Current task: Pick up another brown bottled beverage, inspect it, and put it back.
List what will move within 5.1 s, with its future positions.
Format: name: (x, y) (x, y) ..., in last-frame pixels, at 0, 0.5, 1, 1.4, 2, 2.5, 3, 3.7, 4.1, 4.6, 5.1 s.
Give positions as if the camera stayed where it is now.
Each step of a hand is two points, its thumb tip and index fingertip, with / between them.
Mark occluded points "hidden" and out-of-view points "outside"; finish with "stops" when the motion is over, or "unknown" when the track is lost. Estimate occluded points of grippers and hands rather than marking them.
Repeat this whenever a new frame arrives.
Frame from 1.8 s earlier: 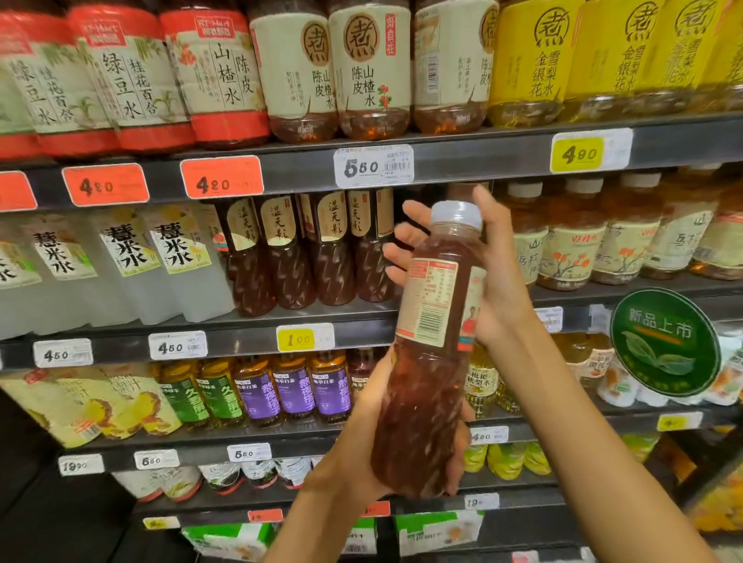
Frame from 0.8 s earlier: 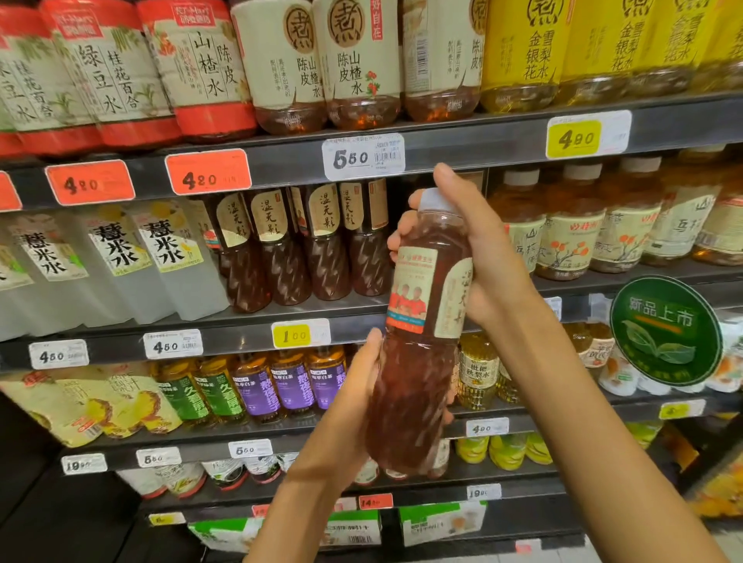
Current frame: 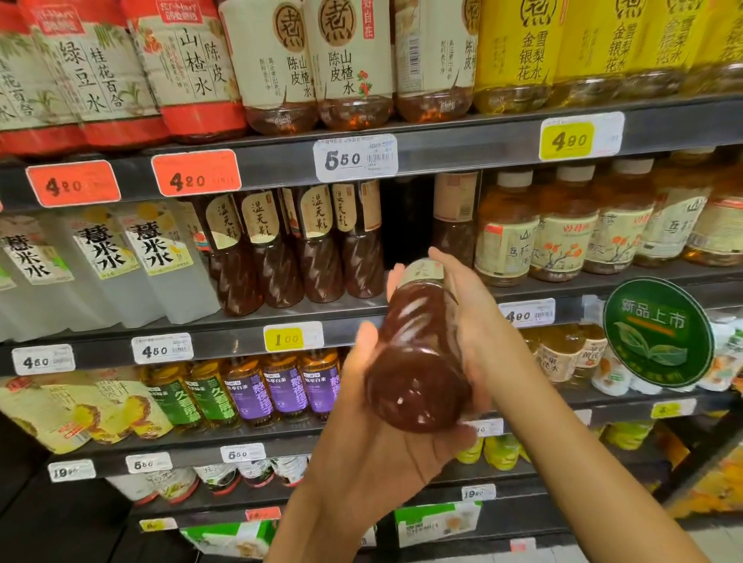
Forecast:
dark brown twisted drink bottle: (419, 346) (433, 339) (422, 311) (430, 320) (441, 307) (430, 294) (410, 259) (410, 237) stops
left hand: (398, 330)/(475, 336) (436, 374)/(484, 374) (445, 382)/(424, 329) (442, 366)/(424, 300) (457, 376)/(447, 330) (459, 366)/(428, 312) (432, 321)/(381, 270) (429, 281)/(383, 238) (416, 296)/(386, 261) (410, 291)/(384, 255) (439, 283)/(429, 243)
right hand: (422, 244)/(393, 266) (427, 211)/(415, 226) (410, 228)/(404, 194) (403, 340)/(389, 277) (466, 215)/(442, 180) (416, 218)/(420, 193) (388, 235)/(416, 192) (401, 210)/(428, 197) (397, 214)/(429, 214) (404, 218)/(433, 216) (464, 205)/(471, 221)

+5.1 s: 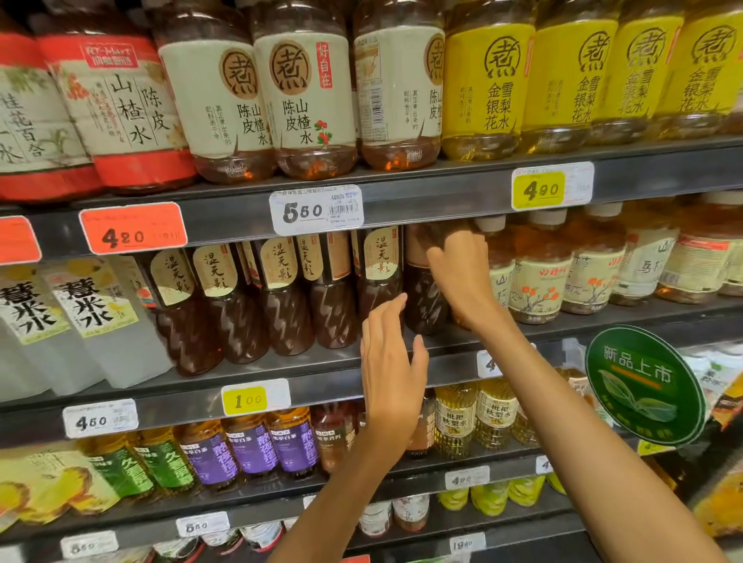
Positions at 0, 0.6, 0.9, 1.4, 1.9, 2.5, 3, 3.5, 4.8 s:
dark brown twisted drink bottle: (425, 282) (431, 315) (428, 385) (408, 415) (416, 428) (413, 444) (420, 448) (449, 447) (435, 397)
left hand: (415, 333)/(402, 290) (472, 402)/(414, 334) (420, 505)/(451, 439) (401, 449)/(456, 445) (375, 437)/(454, 457) (421, 467)/(508, 517) (402, 448)/(491, 480) (454, 469)/(520, 468) (457, 494)/(424, 413)
right hand: (438, 248)/(445, 268) (421, 257)/(431, 246) (453, 254)/(402, 263) (423, 251)/(391, 280) (440, 249)/(402, 282) (429, 263)/(396, 309) (418, 300)/(384, 333) (422, 316)/(389, 352) (468, 294)/(430, 274)

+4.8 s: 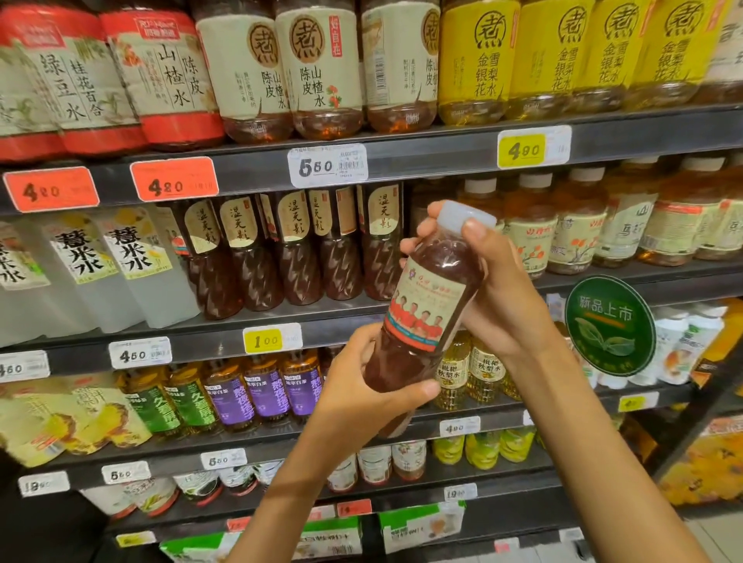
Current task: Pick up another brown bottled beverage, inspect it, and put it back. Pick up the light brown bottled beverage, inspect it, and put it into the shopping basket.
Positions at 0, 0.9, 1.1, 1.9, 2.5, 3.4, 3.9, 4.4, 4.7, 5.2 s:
dark brown twisted drink bottle: (424, 316) (422, 324) (431, 319) (437, 269) (429, 237) (428, 234) (438, 234) stops
light brown hawthorn drink bottle: (481, 200) (481, 200) (481, 200) (481, 200) (481, 200) (481, 200) (509, 221) (557, 237) (682, 221) (660, 271)
left hand: (439, 392)/(415, 334) (399, 316)/(462, 376) (410, 313)/(470, 365) (452, 295)/(432, 269) (446, 279)/(402, 240) (437, 297)/(407, 247) (491, 301)/(457, 270) (512, 293)/(459, 255) (578, 305)/(524, 258) (550, 282)/(534, 281)
right hand: (447, 218)/(421, 211) (453, 198)/(405, 208) (457, 188)/(410, 208) (437, 227)/(455, 199) (422, 193)/(433, 177) (419, 212)/(442, 208) (466, 208)/(485, 214) (489, 221)/(500, 195) (548, 177)/(544, 167) (545, 187)/(522, 192)

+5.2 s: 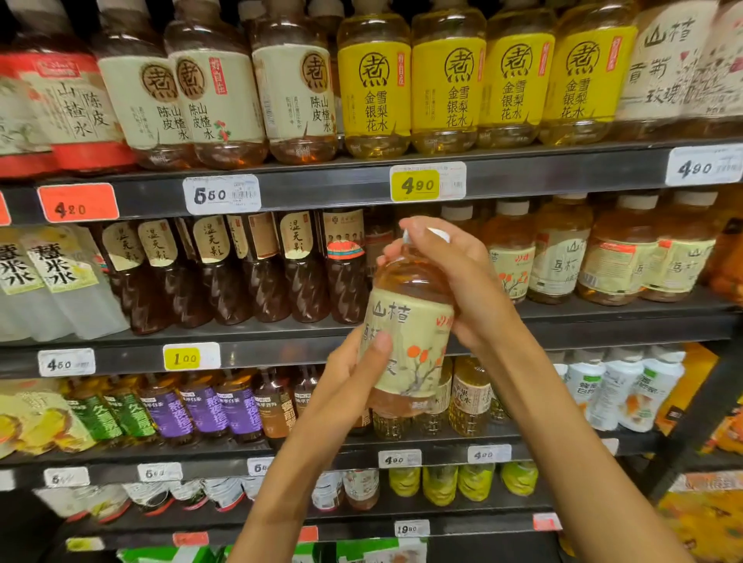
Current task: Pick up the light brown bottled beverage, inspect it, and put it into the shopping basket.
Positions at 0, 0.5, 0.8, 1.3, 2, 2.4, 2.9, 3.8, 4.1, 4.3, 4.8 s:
light brown hawthorn drink bottle: (407, 327) (406, 349) (393, 345) (390, 350) (576, 496) outside hidden hidden hidden hidden hidden
left hand: (393, 322)/(412, 318) (352, 321)/(427, 344) (362, 321)/(418, 331) (347, 325)/(414, 341) (530, 433)/(557, 453) outside unknown
right hand: (404, 225)/(394, 227) (420, 203)/(401, 238) (400, 214)/(387, 240) (399, 232)/(396, 250) (709, 471)/(681, 477) unknown

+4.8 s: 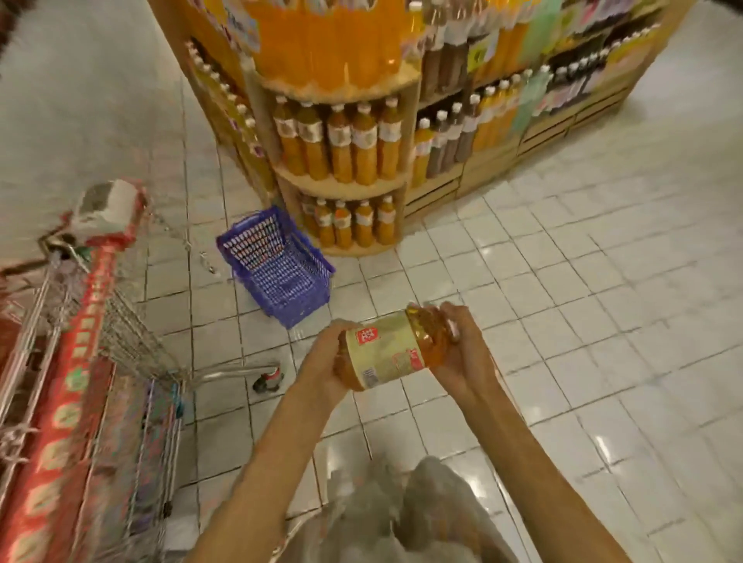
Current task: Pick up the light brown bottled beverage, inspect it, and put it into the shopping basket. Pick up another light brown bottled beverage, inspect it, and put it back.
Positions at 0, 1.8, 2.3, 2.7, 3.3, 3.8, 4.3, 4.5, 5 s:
light brown hawthorn drink bottle: (392, 347) (306, 271) (316, 276) (316, 276) hidden hidden hidden hidden hidden
left hand: (362, 329)/(364, 334) (279, 269)/(283, 270) (350, 224)/(353, 220) (463, 490)/(445, 468) outside unknown
right hand: (435, 305)/(433, 312) (299, 256)/(297, 256) (377, 163)/(371, 168) (375, 363)/(371, 373) outside unknown

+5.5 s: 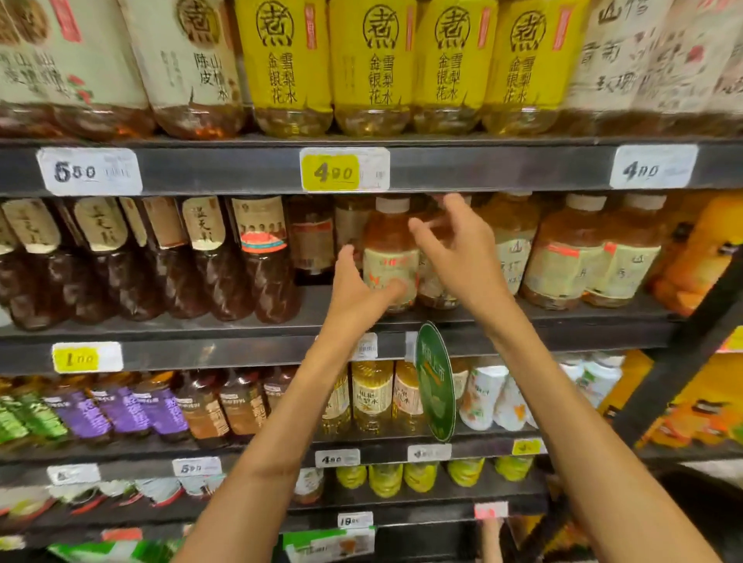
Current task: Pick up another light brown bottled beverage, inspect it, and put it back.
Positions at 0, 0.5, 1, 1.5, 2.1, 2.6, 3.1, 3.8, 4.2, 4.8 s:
light brown hawthorn drink bottle: (390, 255) (381, 263) (312, 358) (292, 372) (301, 343) (300, 364) (299, 340) (289, 321) (306, 331) (360, 283)
left hand: (406, 283)/(360, 245) (407, 299)/(367, 260) (295, 374)/(352, 350) (274, 342)/(357, 369) (297, 357)/(369, 369) (261, 340)/(341, 342) (262, 333)/(330, 331) (254, 304)/(340, 318) (278, 337)/(339, 327) (387, 323)/(358, 280)
right hand: (409, 222)/(414, 213) (388, 218)/(406, 235) (314, 244)/(307, 257) (302, 242)/(288, 259) (318, 206)/(272, 245) (305, 238)/(292, 257) (319, 208)/(305, 245) (321, 184)/(299, 208) (326, 182)/(309, 218) (347, 234)/(371, 220)

